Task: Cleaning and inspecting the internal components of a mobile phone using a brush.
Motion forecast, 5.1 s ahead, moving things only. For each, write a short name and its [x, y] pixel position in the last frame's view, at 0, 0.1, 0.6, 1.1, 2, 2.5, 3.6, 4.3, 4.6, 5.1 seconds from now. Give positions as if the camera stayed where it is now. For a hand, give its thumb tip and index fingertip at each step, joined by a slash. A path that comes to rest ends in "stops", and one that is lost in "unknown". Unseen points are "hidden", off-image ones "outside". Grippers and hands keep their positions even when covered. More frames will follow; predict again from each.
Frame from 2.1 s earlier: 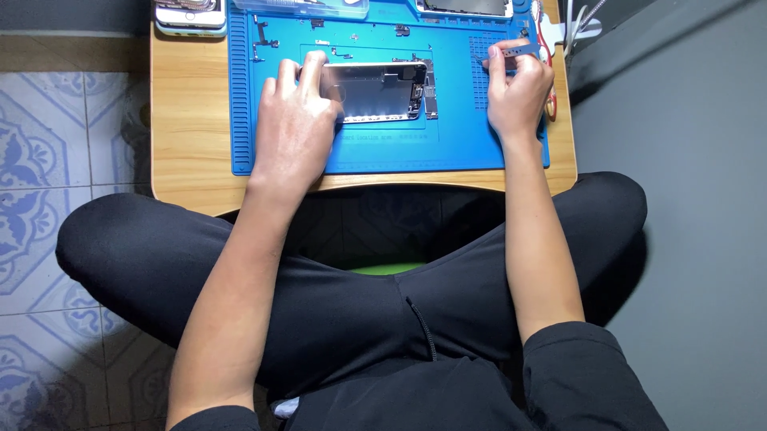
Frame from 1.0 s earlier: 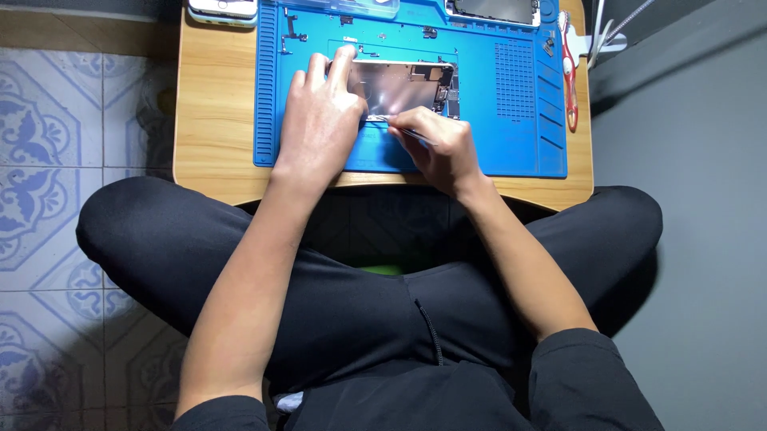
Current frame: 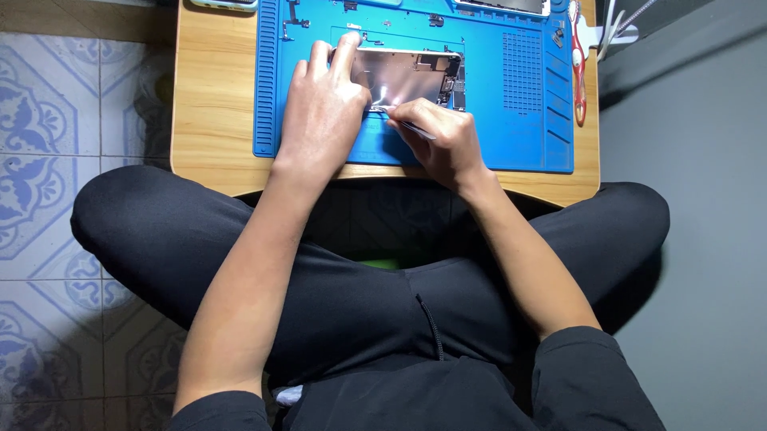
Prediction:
metal tweezers: [409, 126] [409, 125] [410, 123] [411, 124] [466, 120] [547, 63] [532, 88] stops
small blue screwdriver: hidden hidden hidden hidden hidden hidden hidden outside [404, 93] [393, 95]
right hand: [393, 122]/[390, 114] [392, 122]/[389, 114] [391, 119]/[393, 114] [393, 120]/[390, 113] [430, 109]/[428, 95] [548, 68]/[560, 38] outside outside [410, 87]/[422, 63] [389, 120]/[398, 78]

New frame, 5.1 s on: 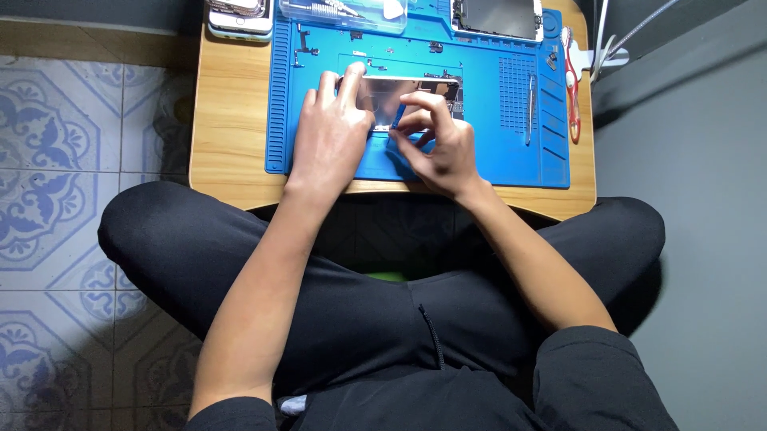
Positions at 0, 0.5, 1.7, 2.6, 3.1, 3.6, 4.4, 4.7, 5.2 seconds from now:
small blue screwdriver: [399, 114] [393, 116] [410, 125] [410, 107] stops
right hand: [395, 137]/[403, 98] [388, 118]/[398, 104] [395, 129]/[399, 123] [401, 106]/[407, 107] [400, 105]/[403, 104] stops

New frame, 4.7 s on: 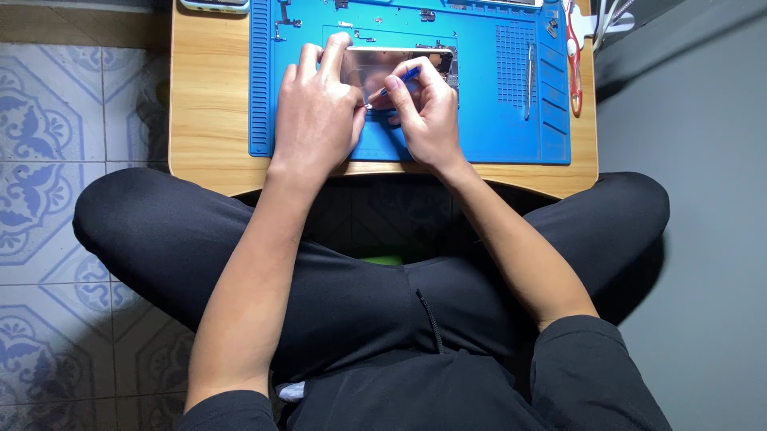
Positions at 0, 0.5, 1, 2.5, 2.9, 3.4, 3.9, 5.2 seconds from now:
right hand: [386, 82]/[391, 80] [388, 80]/[392, 80] [393, 79]/[397, 80] [389, 84]/[392, 81] [390, 84]/[393, 80] [397, 79]/[405, 62] [378, 84]/[404, 53] [376, 84]/[396, 55]

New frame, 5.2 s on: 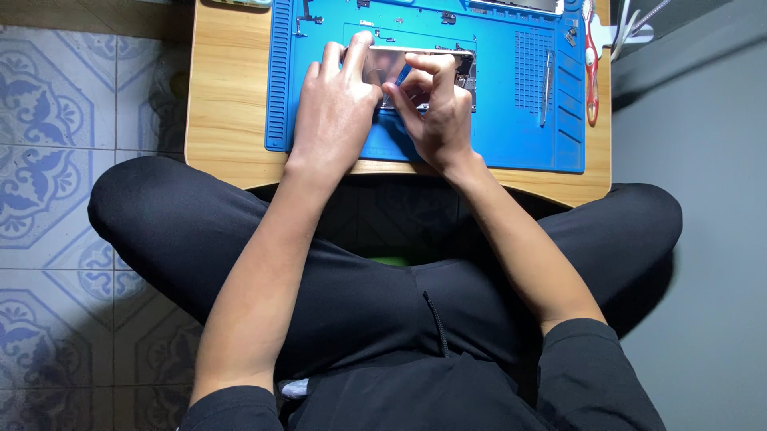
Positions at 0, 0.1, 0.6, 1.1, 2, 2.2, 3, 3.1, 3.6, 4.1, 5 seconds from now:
small blue screwdriver: [400, 78] [400, 79] [400, 77] [400, 78] [400, 76] [399, 76] [390, 71] [392, 66] [398, 58] [396, 46] [389, 49]
right hand: [391, 85]/[413, 57] [391, 84]/[413, 57] [390, 85]/[412, 55] [390, 83]/[412, 54] [390, 82]/[413, 55] [389, 82]/[411, 54] [380, 77]/[390, 50] [385, 72]/[391, 47] [387, 62]/[397, 49] [391, 47]/[403, 55] [380, 61]/[386, 48]

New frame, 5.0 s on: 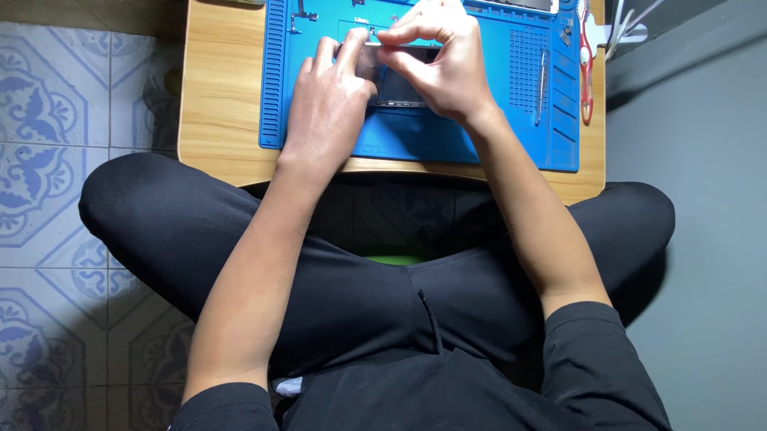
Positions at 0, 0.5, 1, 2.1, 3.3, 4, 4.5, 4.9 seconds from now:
left hand: [363, 91]/[363, 94] [364, 90]/[362, 95] [363, 90]/[361, 93] [363, 89]/[361, 94] [362, 89]/[359, 94] [358, 81]/[357, 93] [350, 87]/[353, 49] [354, 93]/[371, 28]

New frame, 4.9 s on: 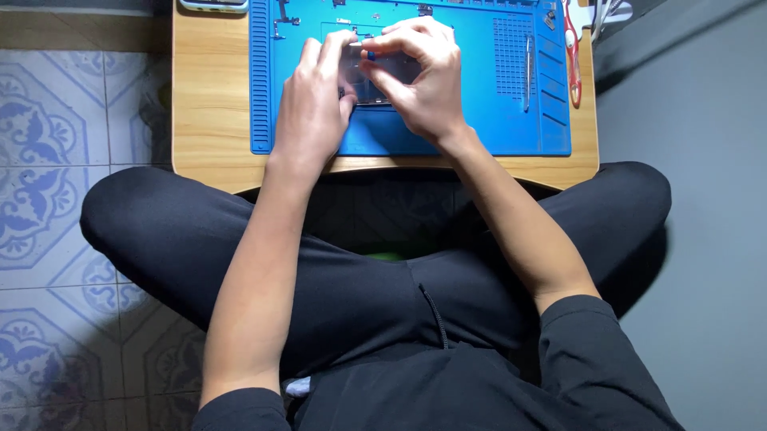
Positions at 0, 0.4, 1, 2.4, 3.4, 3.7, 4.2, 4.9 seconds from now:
opened phone housing: [383, 75] [381, 74] [378, 77] [386, 82] [394, 91] [392, 85] [398, 76] [390, 70]
small blue screwdriver: [370, 55] [402, 78] [389, 109] [394, 119] [383, 125] [383, 123] [382, 121] [395, 119]
left hand: [342, 98]/[352, 34] [346, 97]/[345, 22] [328, 72]/[337, 31] [338, 79]/[343, 37] [348, 84]/[357, 43] [347, 79]/[351, 35] [358, 94]/[360, 46] [353, 115]/[337, 60]
right hand: [362, 68]/[366, 50] [398, 87]/[388, 74] [373, 111]/[372, 107] [370, 126]/[365, 112] [367, 131]/[366, 116] [365, 109]/[369, 105] [367, 100]/[366, 94] [366, 111]/[365, 107]

